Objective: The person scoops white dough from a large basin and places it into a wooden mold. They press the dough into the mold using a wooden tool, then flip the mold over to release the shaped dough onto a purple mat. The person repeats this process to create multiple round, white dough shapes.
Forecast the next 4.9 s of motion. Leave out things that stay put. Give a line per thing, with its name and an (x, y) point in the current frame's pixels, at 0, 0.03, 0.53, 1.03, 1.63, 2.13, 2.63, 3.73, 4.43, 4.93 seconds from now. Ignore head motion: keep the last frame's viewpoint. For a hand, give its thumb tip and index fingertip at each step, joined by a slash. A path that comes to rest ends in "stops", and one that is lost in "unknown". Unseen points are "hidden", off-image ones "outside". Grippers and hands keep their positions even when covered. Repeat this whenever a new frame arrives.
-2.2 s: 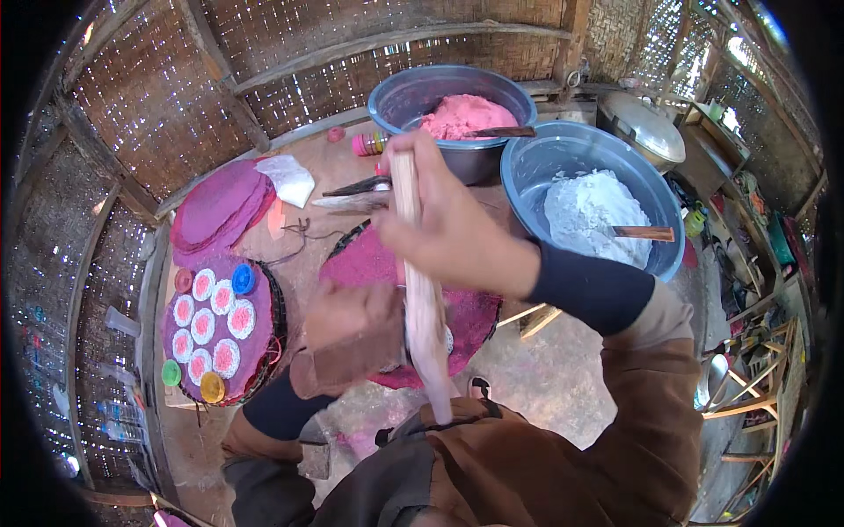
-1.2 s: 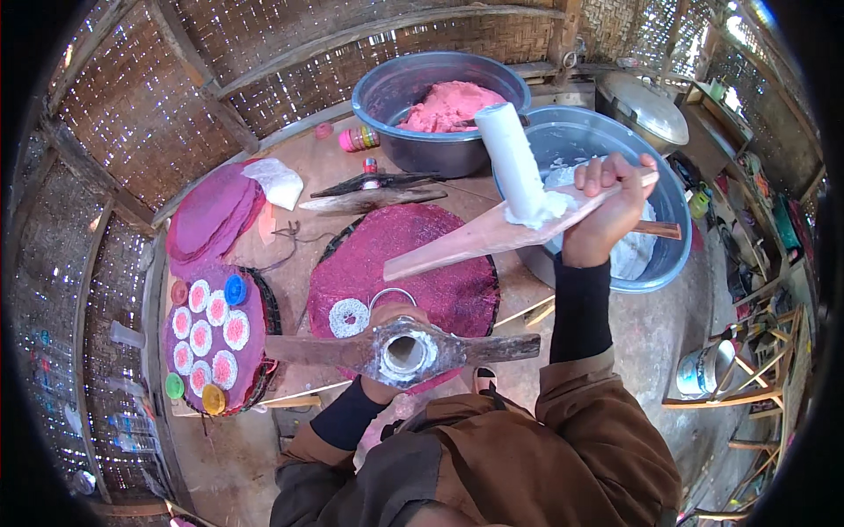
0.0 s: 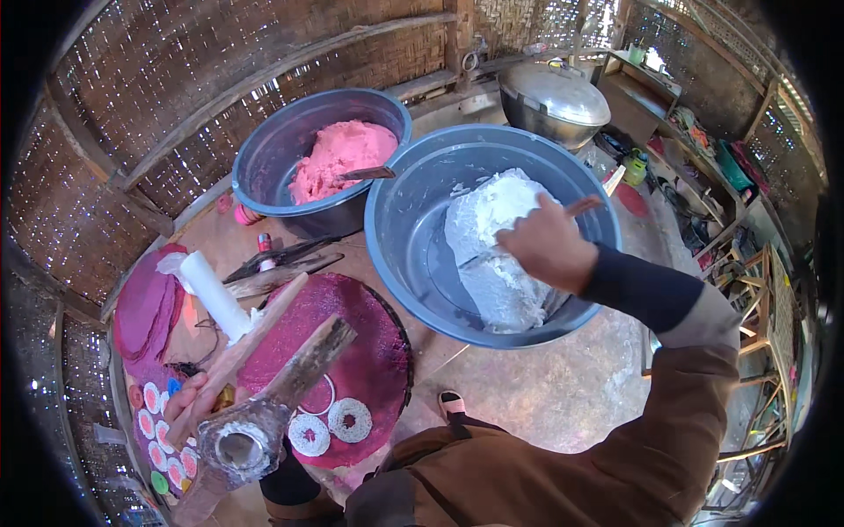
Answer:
wooden press handle with white plunger: (240, 343) (243, 339) (253, 341) (256, 332) (277, 289) (238, 298) (225, 287) (316, 460) (304, 438) (312, 436)
wooden mold with brass cylinder: (243, 445) (244, 442) (248, 441) (246, 425) (307, 339) (284, 337) (257, 325) (205, 436) (289, 433) (323, 436)
wooden-handled spatula for white dough: (561, 217) (551, 213) (513, 213) (565, 255) (451, 342) (310, 388) (330, 373) (551, 282) stops
left hand: (237, 391)/(202, 397) (239, 386)/(205, 392) (236, 383)/(210, 381) (238, 372)/(210, 370) (319, 320)/(298, 309) (279, 317)/(246, 312) (263, 313)/(230, 305) (225, 439)/(205, 414) (323, 452)/(299, 424) (356, 451)/(335, 420)
right hand: (522, 247)/(525, 246) (511, 246)/(513, 244) (497, 252)/(505, 249) (533, 299)/(542, 298) (485, 330)/(471, 332) (353, 395)/(331, 370) (371, 384)/(367, 370) (322, 397)/(256, 450) (317, 471)/(277, 374) (339, 486)/(304, 416)

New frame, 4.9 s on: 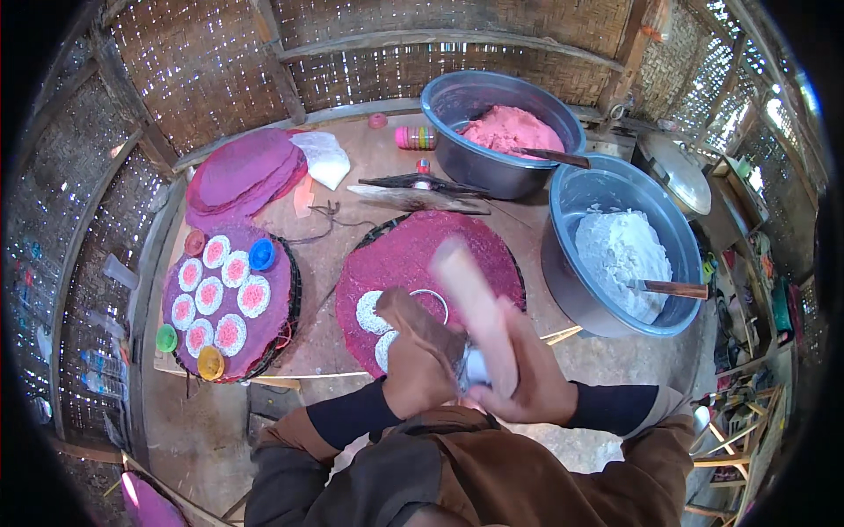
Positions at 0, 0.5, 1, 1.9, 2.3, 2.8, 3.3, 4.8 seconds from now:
wooden press handle with white plunger: (485, 329) (447, 234) (423, 282) (418, 278) (420, 294) (401, 261) (346, 287) (546, 220)
wooden mold with brass cylinder: (446, 349) (421, 275) (409, 300) (393, 294) (393, 308) (397, 297) (321, 316) (515, 223)
thin white shaping ring: (426, 310) (426, 310) (426, 310) (426, 310) (426, 310) (426, 310) (427, 316) (420, 331)
round tray with magenta mesh mat: (430, 292) (430, 292) (430, 292) (430, 292) (430, 292) (430, 292) (430, 292) (414, 310)
left hand: (471, 374)/(469, 336) (282, 213)/(364, 135) (316, 231)/(334, 251) (320, 235)/(330, 260) (322, 250)/(336, 271) (419, 292)/(402, 248) (376, 306)/(349, 278) (472, 375)/(479, 380)
right hand: (472, 394)/(494, 305) (523, 291)/(495, 307) (460, 287)/(464, 317) (450, 288)/(487, 308) (456, 300)/(494, 319) (450, 276)/(440, 281) (433, 331)/(422, 277) (525, 300)/(527, 282)

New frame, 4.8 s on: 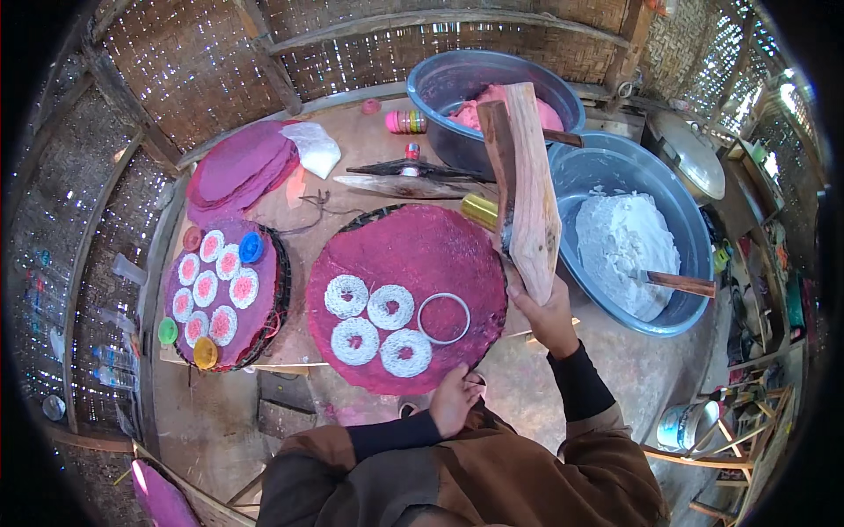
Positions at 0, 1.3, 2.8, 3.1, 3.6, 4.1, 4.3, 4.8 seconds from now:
wooden press handle with white plunger: (533, 204) (347, 282) (366, 287) (391, 288) (410, 258) (339, 287) (400, 350) (534, 371)
wooden mold with brass cylinder: (498, 208) (324, 304) (331, 303) (358, 299) (379, 267) (368, 304) (362, 328) (389, 338)
thin white shaping ring: (443, 318) (443, 318) (443, 318) (443, 318) (390, 322) (377, 324) stops
left hand: (461, 367)/(468, 372) (194, 232)/(239, 190) (255, 264)/(278, 275) (371, 289)/(379, 276) (380, 306)/(381, 295) (392, 310)/(391, 274) (422, 336)/(430, 306) (394, 356)/(398, 328)
right hand: (509, 292)/(513, 271) (416, 316)/(420, 319) (406, 302)/(446, 293) (422, 306)/(447, 302) (437, 284)/(459, 285) (389, 311)/(422, 275) (406, 247)/(415, 190) (537, 309)/(560, 220)

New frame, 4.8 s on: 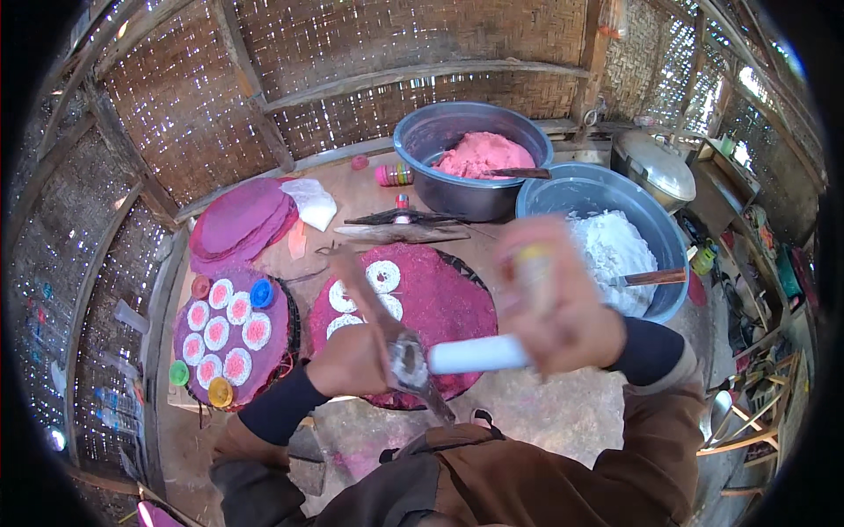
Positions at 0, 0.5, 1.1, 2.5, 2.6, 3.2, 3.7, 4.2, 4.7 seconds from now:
wooden press handle with white plunger: (527, 336) (459, 239) (408, 236) (435, 199) (437, 201) (380, 195) (392, 195) (449, 272) (456, 340)
wooden mold with brass cylinder: (402, 358) (401, 358) (386, 334) (453, 259) (444, 264) (425, 249) (438, 241) (342, 274) (325, 309)
wooden-handled spatula for white dough: (649, 278) (649, 278) (663, 263) (601, 278) (568, 286) (516, 292) (534, 312) (649, 277) (627, 309)
left hand: (409, 374)/(410, 349) (390, 301)/(373, 281) (384, 289)/(366, 277) (456, 243)/(451, 223) (457, 246)/(447, 227) (418, 246)/(413, 220) (438, 230)/(413, 205) (370, 268)/(368, 244) (341, 309)/(337, 275)
right hand: (522, 293)/(525, 223) (559, 227)/(551, 216) (647, 271)/(652, 276) (613, 292)/(595, 310) (585, 297)/(572, 320) (538, 319)/(541, 302) (519, 329)/(528, 311) (636, 286)/(641, 276) (488, 298)/(421, 324)

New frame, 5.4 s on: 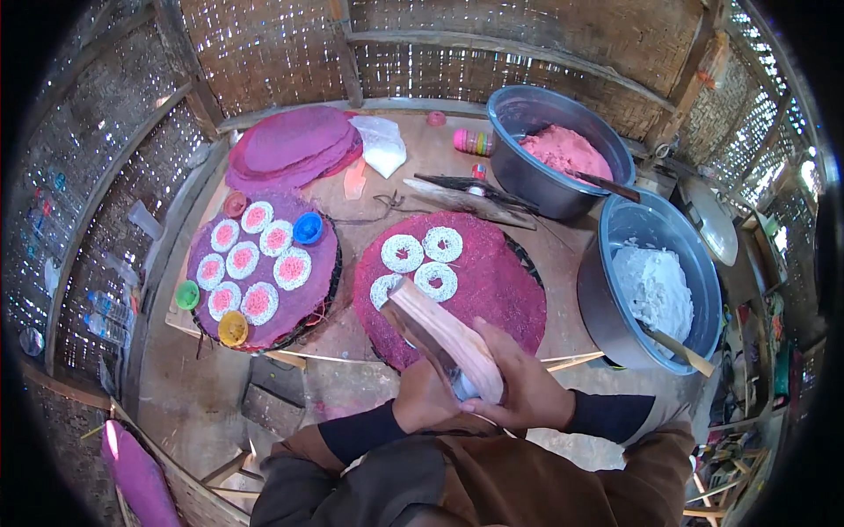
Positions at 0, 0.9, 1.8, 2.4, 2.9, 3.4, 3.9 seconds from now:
wooden press handle with white plunger: (455, 345) (450, 285) (443, 292) (394, 265) (399, 279) (491, 283) (472, 332)
wooden mold with brass cylinder: (442, 366) (432, 305) (424, 313) (375, 301) (380, 313) (465, 311) (455, 349)
thin white shaping ring: (427, 328) (427, 328) (427, 328) (426, 328) (470, 344) (466, 358) (466, 358)
left hand: (477, 389)/(471, 347) (346, 225)/(364, 245) (329, 244)/(367, 233) (422, 300)/(406, 264) (425, 309)/(404, 271) (489, 326)/(483, 286) (366, 260)/(385, 292)
right hand: (467, 403)/(481, 318) (490, 292)/(504, 327) (481, 300)/(504, 334) (442, 350)/(428, 302) (473, 373)/(466, 320) (541, 350)/(521, 347) (506, 352)/(526, 377)

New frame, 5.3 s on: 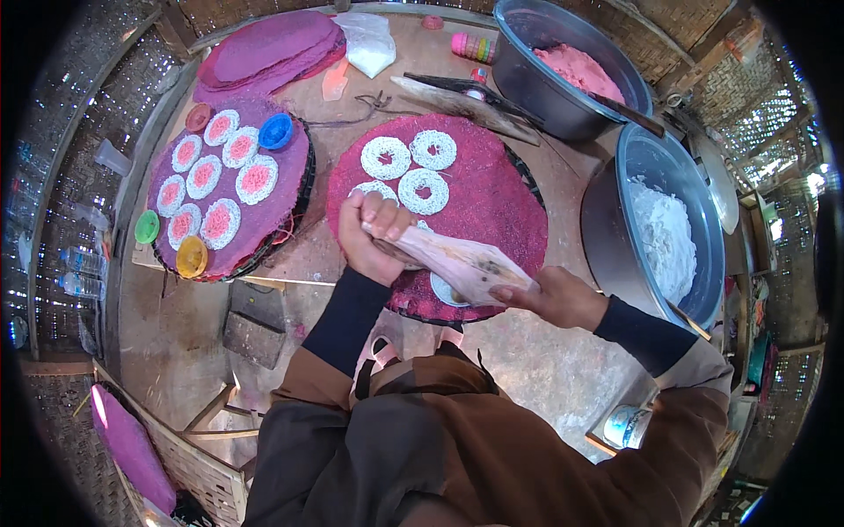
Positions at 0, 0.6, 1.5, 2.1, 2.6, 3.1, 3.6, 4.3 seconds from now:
wooden press handle with white plunger: (468, 266) (446, 207) (397, 197) (398, 221) (548, 239) (668, 277) (660, 270) (479, 209)
wooden mold with brass cylinder: (429, 269) (407, 234) (372, 232) (296, 257) (469, 260) (431, 287) (424, 296) (365, 248)
thin white shaping ring: (455, 286) (455, 286) (470, 262) hidden hidden (490, 228) (490, 228) hidden
left hand: (350, 186)/(365, 217) (468, 239)/(453, 196) (424, 227)/(395, 184) (425, 233)/(418, 199) (473, 269)/(487, 240) (445, 302)/(454, 267) (446, 294)/(452, 278) (405, 235)/(384, 199)
right hand: (499, 292)/(534, 310) (485, 291)/(484, 257) (467, 288)/(487, 227) (551, 202)/(536, 188) (547, 133)/(562, 104) (724, 228)/(740, 210) (726, 244)/(741, 241) (547, 221)/(539, 218)

